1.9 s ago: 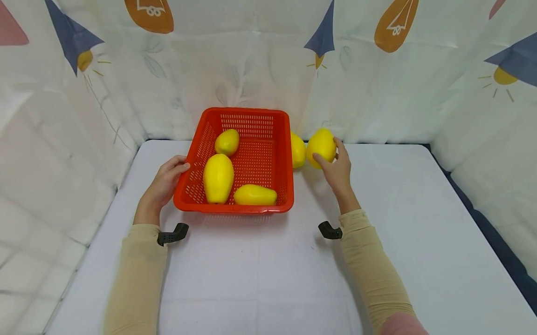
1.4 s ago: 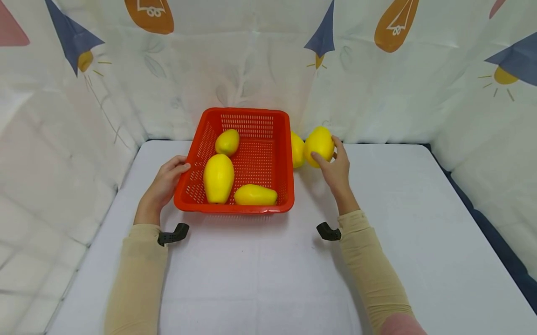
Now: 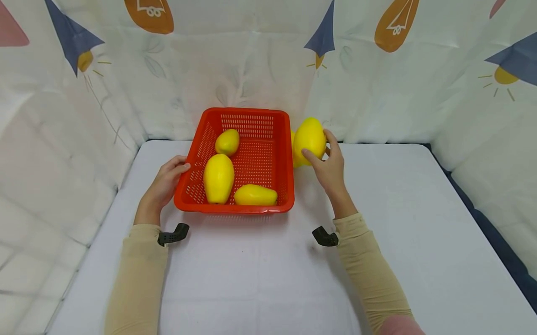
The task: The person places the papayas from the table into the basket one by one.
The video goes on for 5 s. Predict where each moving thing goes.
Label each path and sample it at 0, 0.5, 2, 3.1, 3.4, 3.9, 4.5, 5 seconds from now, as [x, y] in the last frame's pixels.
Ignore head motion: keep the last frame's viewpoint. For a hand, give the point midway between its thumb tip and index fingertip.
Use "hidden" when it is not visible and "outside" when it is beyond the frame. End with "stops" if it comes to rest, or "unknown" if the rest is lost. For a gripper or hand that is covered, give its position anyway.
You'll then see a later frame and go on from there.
yellow papaya: [309, 141] [305, 140] [290, 145] [280, 150] [275, 152] [250, 148] stops
right hand: [307, 138] [302, 138] [285, 143] [274, 147] [269, 150] [271, 154] [283, 150] [289, 147]

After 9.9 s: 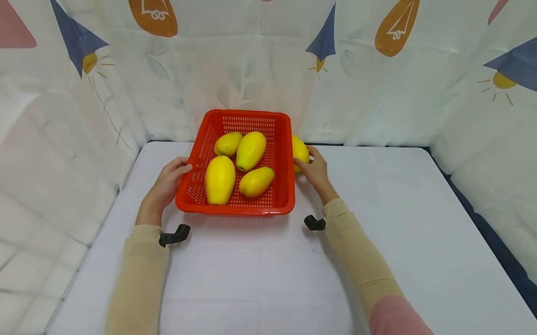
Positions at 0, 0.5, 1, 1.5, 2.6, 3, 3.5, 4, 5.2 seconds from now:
yellow papaya: [300, 152] [300, 152] [301, 151] [302, 151] [306, 148] [308, 145] [308, 142] [306, 139] [295, 137]
right hand: [292, 152] [293, 153] [295, 151] [296, 151] [305, 148] [307, 147] [308, 144] [307, 141] [295, 137]

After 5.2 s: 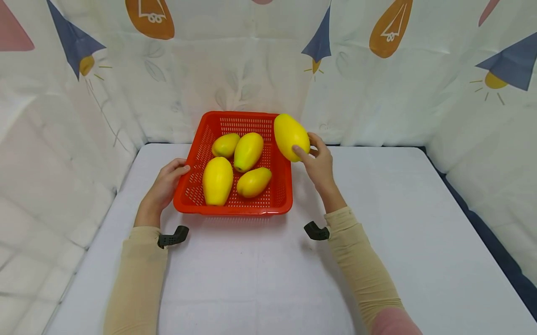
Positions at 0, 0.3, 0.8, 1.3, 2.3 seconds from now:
yellow papaya: [291, 137] [289, 138] [285, 138] [255, 169] [255, 169]
right hand: [292, 138] [290, 138] [286, 138] [285, 140] [285, 148]

